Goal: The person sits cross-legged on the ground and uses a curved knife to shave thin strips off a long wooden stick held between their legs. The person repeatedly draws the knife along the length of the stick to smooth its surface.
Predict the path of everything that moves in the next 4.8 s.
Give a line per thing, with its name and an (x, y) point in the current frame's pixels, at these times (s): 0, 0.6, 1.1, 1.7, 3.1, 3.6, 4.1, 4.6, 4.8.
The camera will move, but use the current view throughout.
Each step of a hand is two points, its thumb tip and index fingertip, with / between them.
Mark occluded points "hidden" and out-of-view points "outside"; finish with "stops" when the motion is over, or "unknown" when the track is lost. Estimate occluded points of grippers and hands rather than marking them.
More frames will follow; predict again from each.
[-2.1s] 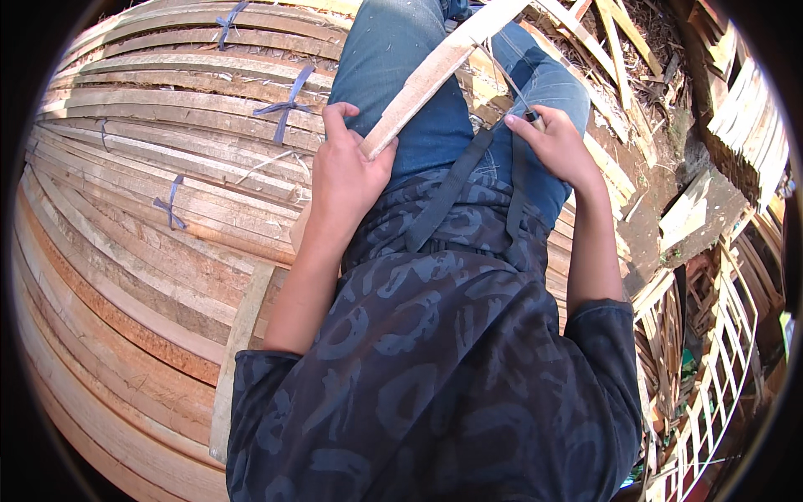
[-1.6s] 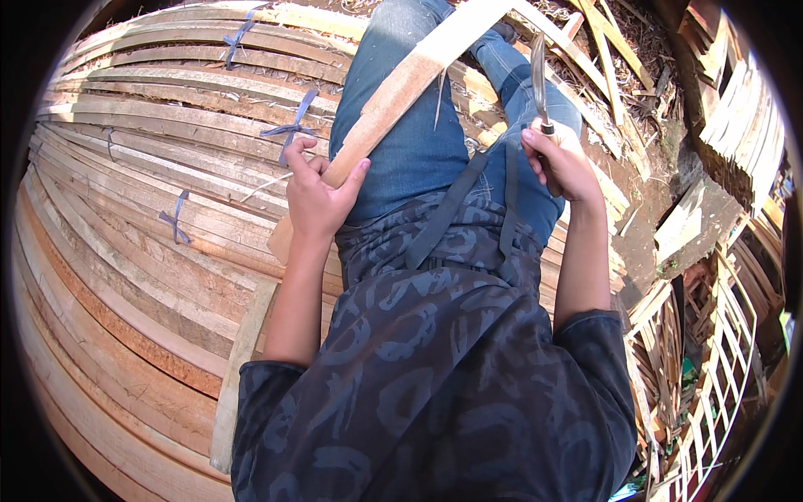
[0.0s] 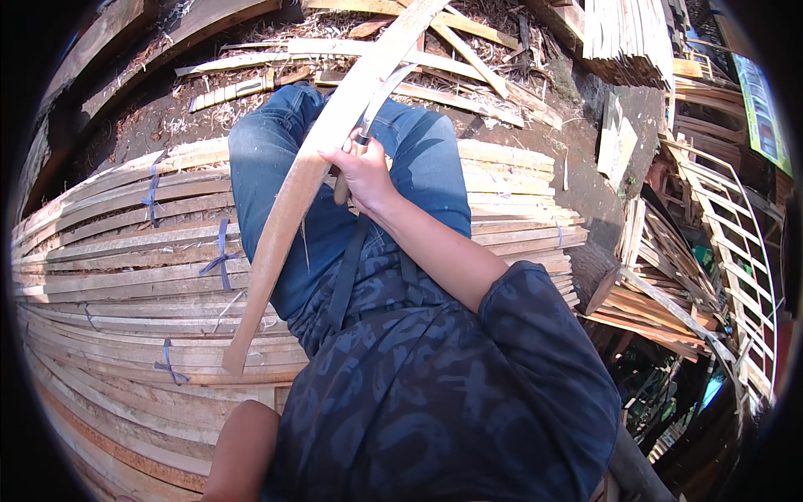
long flat wooden stick: (344, 110) (310, 101) (306, 119) (311, 121) (312, 79) (333, 81) (396, 119) (340, 94) (333, 79)
curved knife with wooden handle: (368, 123) (319, 152) (357, 118) (348, 128) (362, 93) (388, 74) (436, 118) (385, 136) (379, 138)
right hand: (313, 154)/(329, 145) (276, 193)/(303, 188) (315, 141)/(334, 143) (309, 166)/(336, 166) (356, 106)/(386, 112) (387, 84)/(415, 89) (430, 116)/(447, 135) (381, 155)/(417, 153) (372, 157)/(412, 155)

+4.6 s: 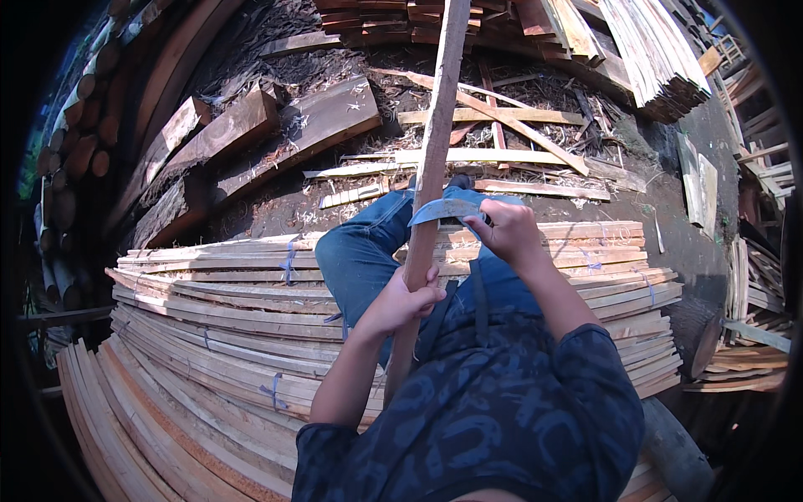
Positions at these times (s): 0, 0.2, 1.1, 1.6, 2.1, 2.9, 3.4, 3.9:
long flat wooden stick: (430, 182) (425, 173) (449, 186) (443, 172) (437, 180) (458, 187) (433, 177) (446, 173)
curved knife with wooden handle: (464, 210) (461, 211) (540, 115) (469, 190) (470, 164) (549, 157) (485, 197) (486, 198)
left hand: (445, 294)/(430, 279) (441, 295)/(426, 282) (450, 306)/(437, 294) (444, 296)/(432, 282) (444, 282)/(433, 269) (452, 298)/(440, 287) (428, 252)/(411, 246) (427, 251)/(402, 239)
right hand: (461, 221)/(490, 222) (456, 223)/(486, 223) (538, 130)/(544, 150) (463, 199)/(490, 200) (460, 172)/(486, 171) (551, 165)/(558, 185) (483, 207)/(504, 219) (480, 210)/(512, 215)

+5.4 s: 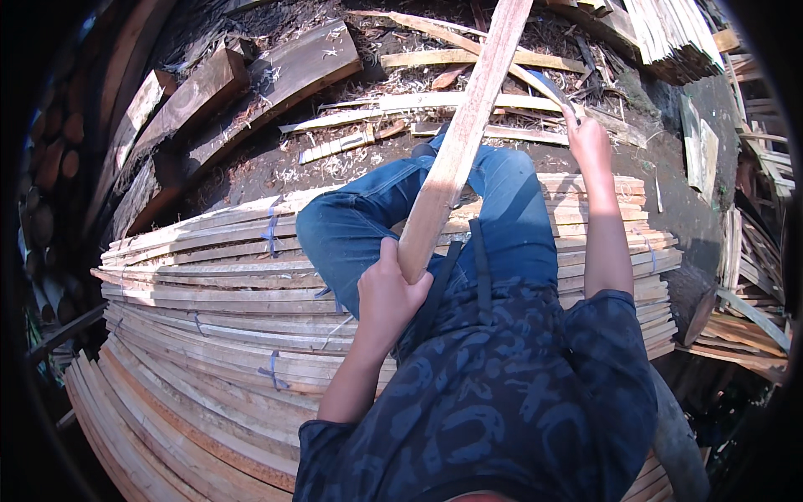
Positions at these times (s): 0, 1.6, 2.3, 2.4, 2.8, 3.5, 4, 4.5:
long flat wooden stick: (454, 161) (444, 156) (463, 172) (443, 165) (443, 151) (494, 182) (460, 151) (458, 158)
curved knife with wooden handle: (563, 100) (510, 156) (594, 97) (579, 116) (503, 164) (591, 101) (510, 168) (523, 137)
left hand: (424, 270)/(399, 253) (420, 255)/(393, 235) (423, 282)/(399, 264) (419, 271)/(393, 253) (422, 252)/(394, 233) (436, 281)/(411, 262) (427, 254)/(401, 239) (433, 260)/(408, 240)
right hand: (557, 113)/(572, 135) (517, 163)/(545, 182) (589, 110)/(600, 137) (582, 127)/(594, 152) (499, 180)/(531, 189) (586, 110)/(594, 139) (507, 182)/(535, 195) (517, 147)/(540, 151)

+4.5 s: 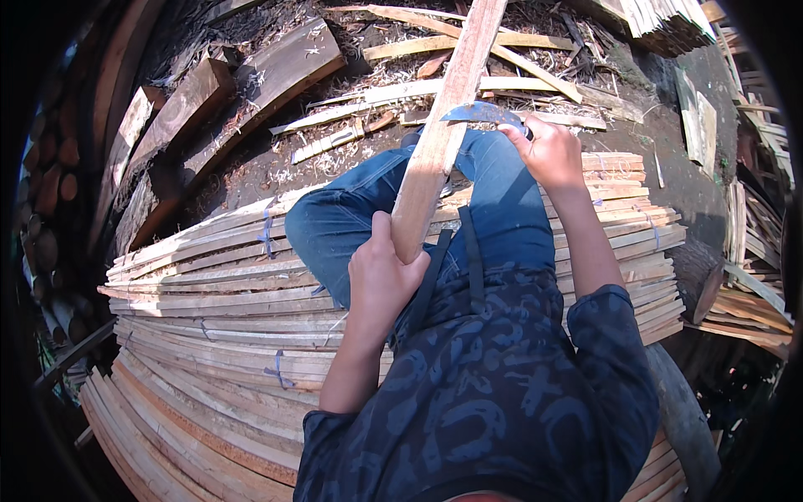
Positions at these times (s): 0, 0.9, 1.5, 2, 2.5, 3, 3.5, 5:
long flat wooden stick: (438, 144) (426, 132) (434, 151) (426, 133) (437, 141) (440, 135) (432, 135) (447, 148)
curved knife with wooden handle: (506, 117) (492, 135) (570, 77) (485, 137) (527, 78) (519, 130) (495, 133) (498, 104)
left hand: (420, 250)/(392, 231) (408, 246)/(385, 232) (412, 255)/(390, 241) (411, 241)/(386, 228) (422, 254)/(394, 235) (426, 235)/(389, 221) (421, 239)/(390, 227) (439, 245)/(445, 244)
right hand: (500, 128)/(526, 130) (487, 147)/(521, 154) (568, 87)/(582, 119) (480, 153)/(517, 162) (529, 89)/(552, 105) (519, 141)/(546, 163) (489, 145)/(521, 145) (503, 108)/(525, 119)

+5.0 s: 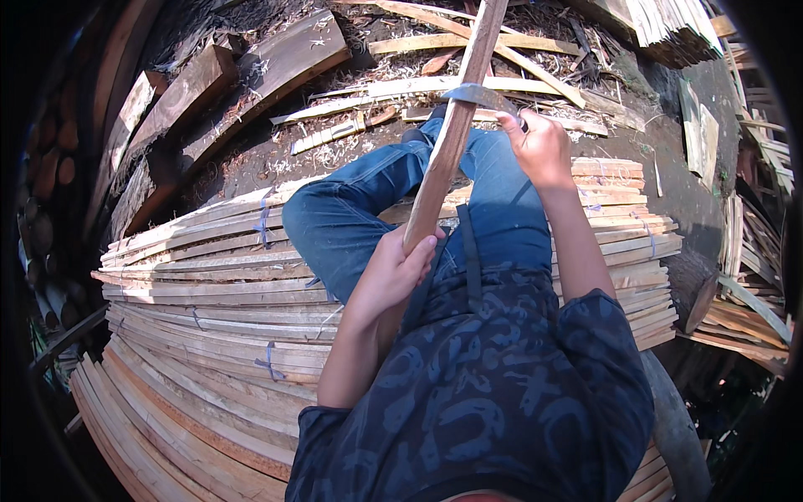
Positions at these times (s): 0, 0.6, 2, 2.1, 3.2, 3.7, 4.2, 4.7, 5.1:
curved knife with wooden handle: (502, 104) (495, 149) (503, 146) (510, 135) (510, 141) (557, 99) (501, 141) (539, 122) (506, 131)
left hand: (437, 242)/(443, 241) (430, 243)/(431, 247) (427, 239)/(404, 221) (430, 242)/(407, 222) (437, 234)/(402, 219) (443, 245)/(409, 232) (441, 223)/(407, 213) (443, 221)/(410, 209) (443, 212)/(410, 200)
right hand: (507, 109)/(529, 120) (491, 163)/(525, 177) (520, 154)/(527, 150) (526, 147)/(532, 143) (523, 157)/(530, 154) (560, 122)/(568, 130) (514, 157)/(520, 149) (548, 143)/(555, 139) (516, 152)/(525, 146)

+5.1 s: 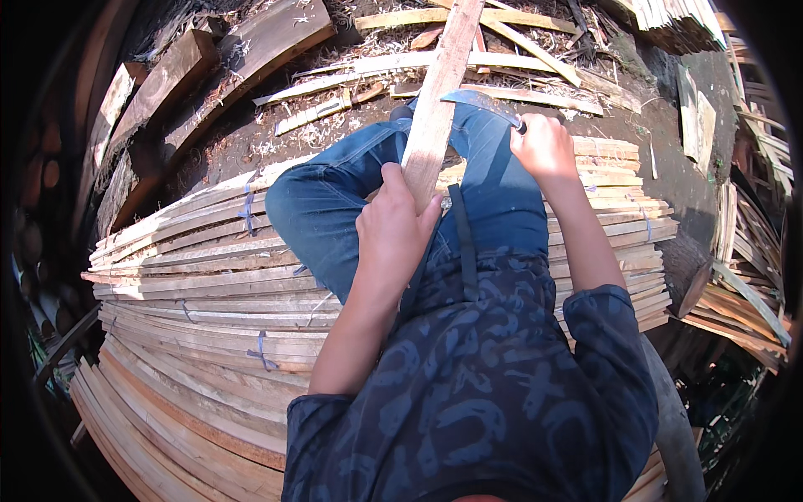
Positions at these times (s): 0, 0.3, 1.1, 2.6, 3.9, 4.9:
long flat wooden stick: (433, 119) (433, 127) (425, 122) (433, 137) (420, 136) (395, 136)
curved knife with wooden handle: (502, 109) (507, 82) (497, 115) (499, 86) (485, 82) (463, 95)
left hand: (436, 197)/(399, 185) (440, 203)/(408, 190) (429, 191)/(395, 174) (442, 196)/(407, 181) (431, 198)/(397, 185) (411, 190)/(378, 178)
right hand: (513, 131)/(521, 125) (522, 102)/(532, 102) (510, 132)/(518, 128) (511, 105)/(517, 95) (502, 98)/(507, 89) (478, 114)/(484, 108)

